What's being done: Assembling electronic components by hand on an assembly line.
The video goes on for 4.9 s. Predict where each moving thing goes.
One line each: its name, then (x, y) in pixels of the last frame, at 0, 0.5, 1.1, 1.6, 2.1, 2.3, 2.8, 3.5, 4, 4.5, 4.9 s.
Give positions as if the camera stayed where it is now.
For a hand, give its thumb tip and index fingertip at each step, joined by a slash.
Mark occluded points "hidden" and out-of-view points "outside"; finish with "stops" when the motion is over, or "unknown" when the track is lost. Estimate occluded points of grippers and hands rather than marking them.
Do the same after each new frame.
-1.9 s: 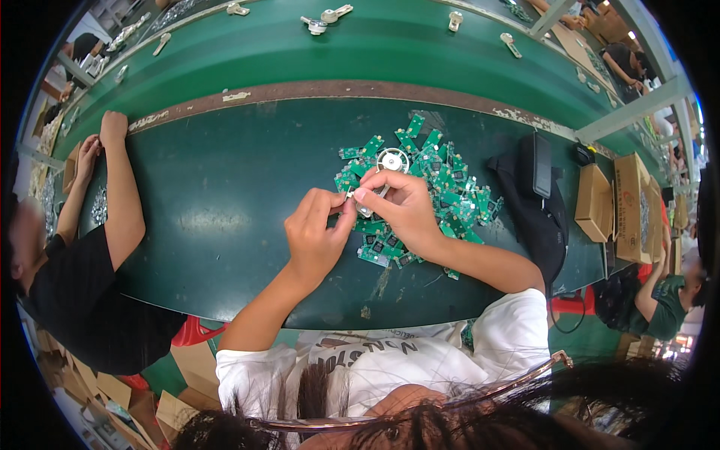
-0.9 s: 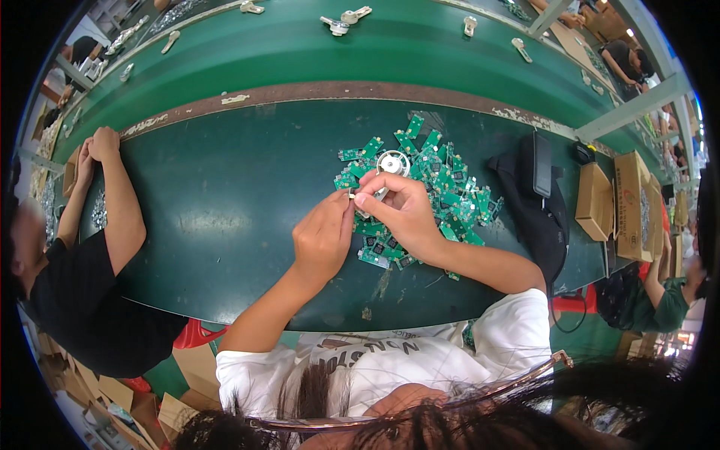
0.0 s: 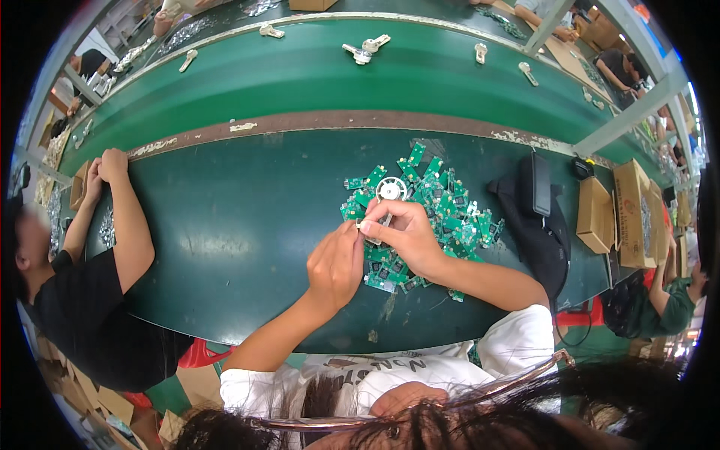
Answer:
white plastic mini fan housing: (385, 205) (383, 196) (377, 216) (372, 217) (373, 223) (374, 225) (365, 217) (411, 41) stops
white plastic mini fan housing: (358, 54) (358, 54) (358, 54) (358, 54) (358, 54) (358, 54) (358, 54) (358, 54) (438, 59) (441, 166) (401, 178)
small green circuit board: (358, 226) (364, 243) (365, 245) (361, 235) (364, 242) (367, 244) (364, 244) (410, 46) stops
left hand: (358, 233)/(354, 226) (360, 231)/(360, 230) (366, 235)/(365, 237) (358, 224)/(360, 224) (361, 226)/(361, 226) (364, 231)/(365, 228) (364, 230)/(359, 221) (370, 246)/(371, 222) (346, 232)/(339, 226) (341, 217)/(335, 216) (344, 222)/(350, 213)
right hand: (364, 228)/(366, 228) (368, 220)/(352, 206) (389, 233)/(388, 225) (386, 229)/(383, 221) (385, 226)/(382, 220) (386, 227)/(383, 219) (373, 220)/(372, 180) (386, 68)/(395, 48) (425, 74)/(431, 70) (420, 132)/(403, 146) (384, 178)/(385, 144)

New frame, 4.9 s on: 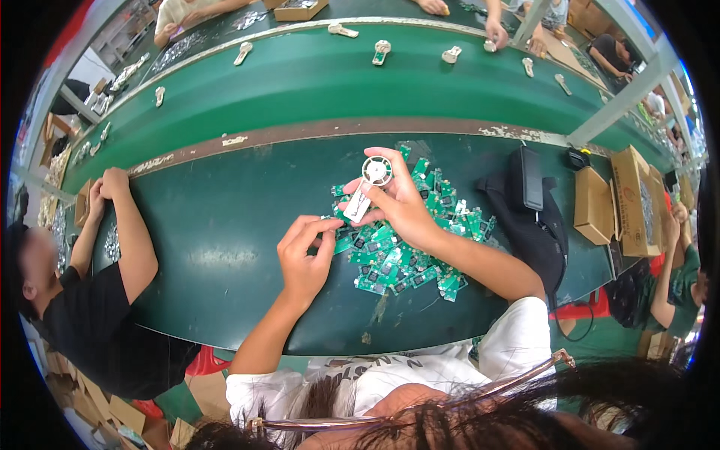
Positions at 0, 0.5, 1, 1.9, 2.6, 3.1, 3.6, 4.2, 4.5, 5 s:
white plastic mini fan housing: (369, 186) (354, 205) (350, 215) (358, 192) (358, 200) (363, 201) (361, 200) (357, 199) stops
small green circuit board: hidden hidden (331, 248) (324, 224) (337, 225) (335, 231) (336, 228) (337, 231) stops
left hand: (332, 229)/(337, 220) (344, 239)/(341, 228) (337, 237)/(328, 228) (327, 224)/(327, 213) (331, 226)/(335, 220) (339, 235)/(332, 230) (340, 234)/(332, 232) (343, 236)/(334, 235) stops
right hand: (366, 184)/(366, 151) (367, 219)/(327, 213) (347, 235)/(318, 218) (348, 221)/(348, 217) (348, 224)/(349, 223) (348, 229)/(351, 228) stops

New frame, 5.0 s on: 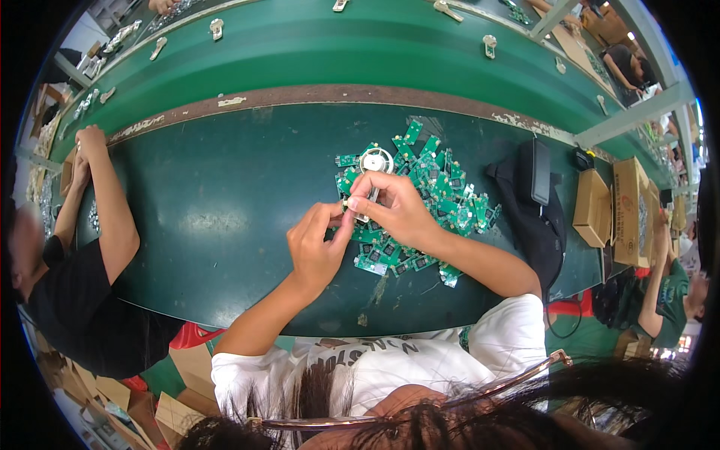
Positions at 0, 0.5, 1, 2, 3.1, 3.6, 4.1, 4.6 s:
white plastic mini fan housing: (371, 179) (368, 185) (365, 190) (363, 192) (358, 186) (361, 197) (358, 204) (360, 207)
small green circuit board: (342, 208) (341, 210) (340, 212) (341, 211) (348, 233) (351, 232) stops
right hand: (352, 205)/(356, 207) (351, 207)/(356, 209) (353, 208)/(358, 209) (355, 210)/(360, 209) (359, 211)/(338, 193) (371, 213)/(365, 206) (372, 215)/(372, 207) (374, 215)/(377, 207)

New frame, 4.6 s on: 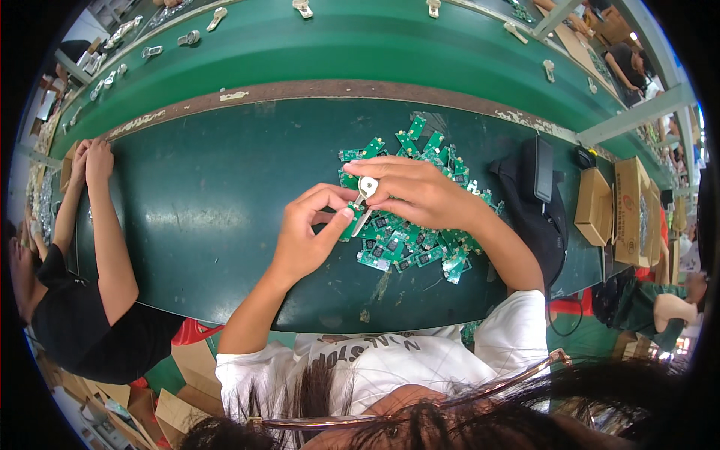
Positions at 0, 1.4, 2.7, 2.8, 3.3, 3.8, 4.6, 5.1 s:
white plastic mini fan housing: (364, 199) (361, 206) (385, 30) (414, 14) stops
small green circuit board: (354, 219) (360, 236) (386, 35) (416, 20) stops
small green circuit board: hidden hidden (377, 218) (369, 217) hidden hidden (495, 384) (491, 387)
left hand: (352, 213)/(349, 218) (368, 215)/(369, 206) (377, 224)/(379, 216) (375, 224)/(380, 213) (465, 383)/(502, 324) (507, 403)/(562, 359) (515, 398)/(564, 368) (512, 403)/(551, 380)
right hand: (377, 209)/(380, 201) (375, 203)/(368, 196) (387, 45)/(391, 36) (395, 42)/(398, 30) (434, 88)/(435, 75) (453, 73)/(451, 59) (434, 89)/(431, 72) (430, 93)/(426, 76)

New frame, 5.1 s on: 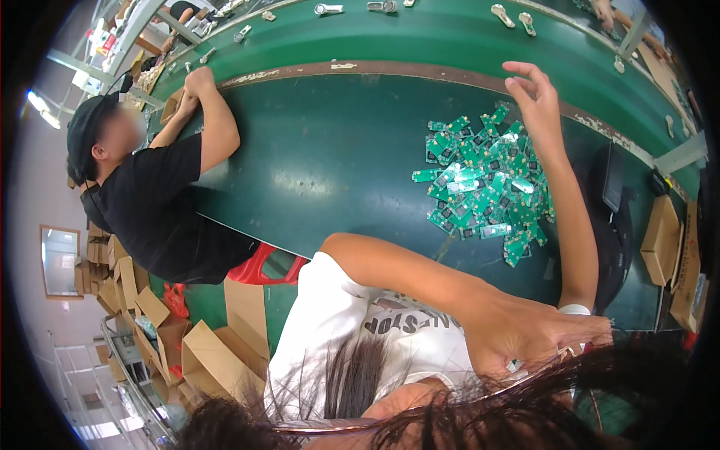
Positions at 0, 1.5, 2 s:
left hand: (529, 397)/(578, 376) (420, 157)/(422, 173) (425, 150)/(426, 178)
right hand: (508, 81)/(505, 66) (484, 107)/(480, 88) (468, 125)/(463, 104)

